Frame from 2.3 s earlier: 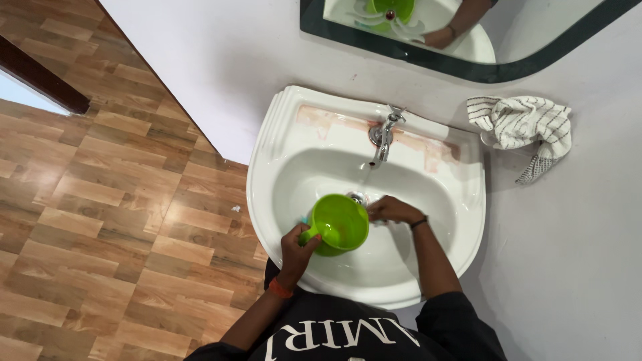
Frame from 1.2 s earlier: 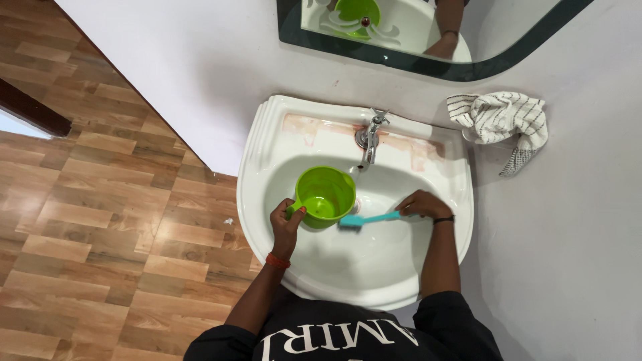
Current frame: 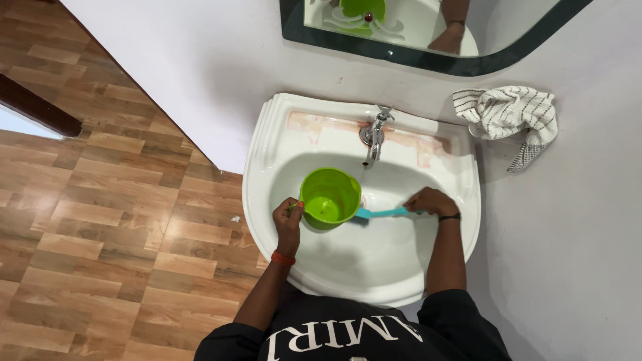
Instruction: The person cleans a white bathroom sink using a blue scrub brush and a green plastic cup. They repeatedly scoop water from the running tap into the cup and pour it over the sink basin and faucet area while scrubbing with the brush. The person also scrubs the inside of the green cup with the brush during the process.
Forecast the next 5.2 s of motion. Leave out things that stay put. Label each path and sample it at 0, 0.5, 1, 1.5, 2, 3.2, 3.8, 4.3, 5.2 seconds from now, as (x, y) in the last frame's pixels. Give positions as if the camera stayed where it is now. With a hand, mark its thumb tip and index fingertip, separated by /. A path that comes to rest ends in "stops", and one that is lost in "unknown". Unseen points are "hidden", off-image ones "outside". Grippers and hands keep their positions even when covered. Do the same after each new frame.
blue scrub brush: (382, 214) (378, 216) (373, 193) (370, 201) (348, 231) (350, 237) (347, 241) (370, 195) (341, 237)
right hand: (408, 209)/(406, 207) (406, 214)/(401, 208) (387, 197)/(388, 190) (383, 207)/(381, 201) (381, 215)/(377, 208) (385, 223)/(380, 218) (382, 224)/(378, 219) (386, 205)/(383, 198) (376, 222)/(372, 219)

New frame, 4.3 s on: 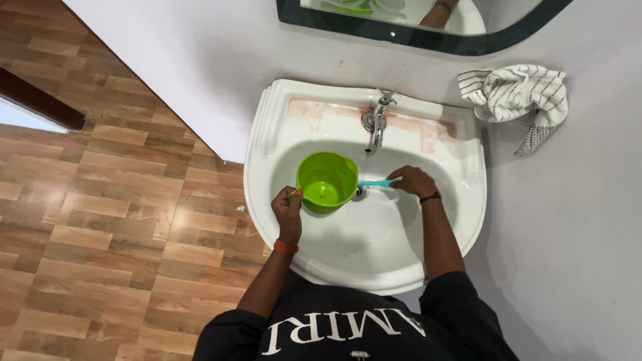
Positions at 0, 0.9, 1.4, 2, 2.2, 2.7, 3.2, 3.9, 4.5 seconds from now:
blue scrub brush: (371, 183) (342, 225) (376, 184) (362, 201) (356, 215) (350, 216) (369, 180) (362, 198) (351, 208)
right hand: (387, 192)/(384, 185) (378, 210)/(373, 206) (387, 189)/(388, 183) (383, 200)/(380, 194) (388, 203)/(384, 198) (383, 207)/(379, 202) (381, 190)/(379, 186) (376, 197)/(373, 194) (377, 201)/(372, 198)

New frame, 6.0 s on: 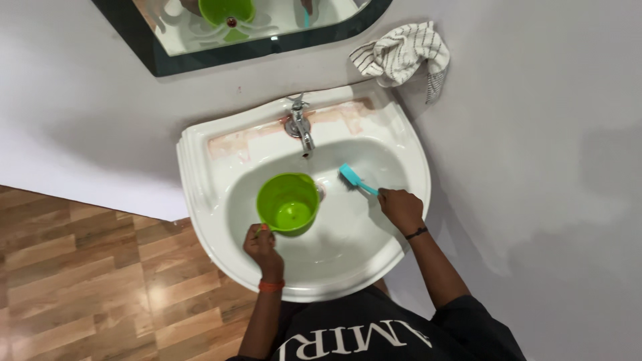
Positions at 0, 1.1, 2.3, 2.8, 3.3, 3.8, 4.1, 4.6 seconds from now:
green plastic cup: (288, 203) (278, 210) (250, 187) (249, 188) (253, 189) stops
blue scrub brush: (360, 183) (296, 254) (305, 228) (274, 236) (298, 245) (298, 237) (297, 235) (332, 194)
left hand: (263, 226)/(268, 231) (246, 223)/(249, 232) (230, 223)/(235, 220) (229, 222)/(235, 218) (231, 222)/(237, 220) stops
right hand: (378, 202)/(378, 203) (331, 258)/(332, 257) (325, 245)/(322, 240) (293, 253)/(289, 246) (322, 268)/(315, 253) (329, 248)/(327, 240) (331, 248)/(327, 239) (348, 223)/(349, 214)

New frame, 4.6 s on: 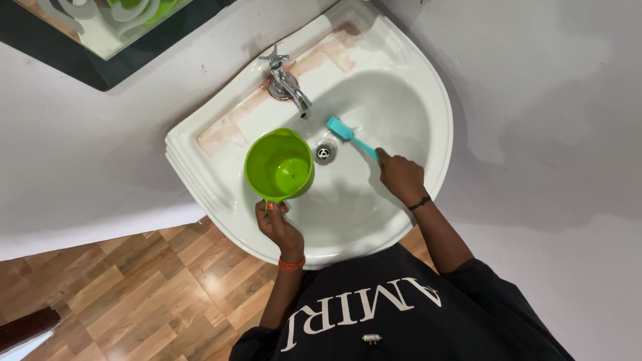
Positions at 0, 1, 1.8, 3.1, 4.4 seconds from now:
green plastic cup: (280, 165) (292, 168) (286, 169) (291, 170) (315, 179)
blue scrub brush: (355, 140) (362, 137) (351, 156) (344, 182) (380, 144)
left hand: (270, 203)/(276, 204) (282, 204)/(281, 211) (278, 205)/(278, 205) (280, 203)/(282, 205) (332, 208)/(324, 204)
right hand: (383, 164)/(380, 154) (385, 163)/(385, 152) (380, 180)/(374, 165) (372, 189)/(364, 179) (406, 175)/(407, 161)

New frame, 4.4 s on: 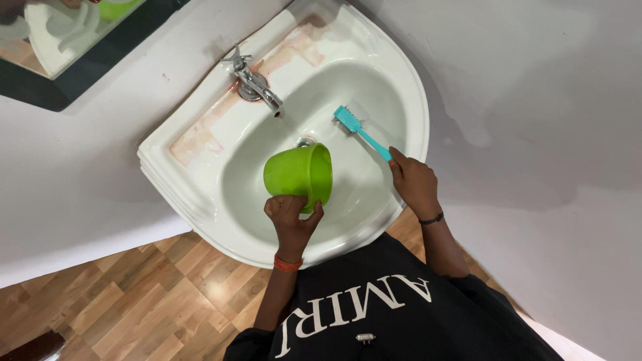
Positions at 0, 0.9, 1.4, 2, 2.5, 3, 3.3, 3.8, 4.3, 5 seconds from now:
green plastic cup: (298, 175) (318, 177) (269, 170) (267, 171) (267, 171) (270, 170) stops
blue scrub brush: (362, 133) (361, 139) (321, 206) (351, 162) (355, 174) (365, 156) (356, 160) (339, 200) (332, 207) (348, 186)
left hand: (319, 203)/(310, 200) (330, 214)/(328, 222) (267, 201)/(261, 209) (262, 203)/(255, 206) (261, 203)/(256, 206) stops
right hand: (391, 162)/(391, 148) (392, 163)/(387, 151) (359, 211)/(351, 205) (380, 181)/(374, 173) (381, 191)/(375, 178) (388, 180)/(384, 168) (384, 182)/(380, 169) (377, 206)/(369, 192) (371, 202)/(369, 192) (380, 197)/(375, 183)

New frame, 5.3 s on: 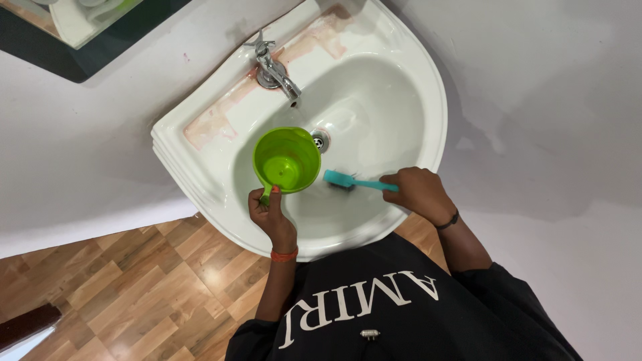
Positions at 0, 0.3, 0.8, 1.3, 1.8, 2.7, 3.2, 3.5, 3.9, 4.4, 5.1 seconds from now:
blue scrub brush: (358, 182) (358, 179) (378, 158) (362, 172) (365, 170) (353, 178) (316, 199) (358, 122) (335, 159) (333, 151) (335, 142)
right hand: (389, 195)/(385, 183) (390, 191)/(387, 177) (401, 178)/(400, 165) (388, 188)/(382, 176) (390, 188)/(385, 174) (379, 189)/(374, 176) (347, 208)/(337, 192) (379, 157)/(378, 137) (358, 179)/(352, 160) stops

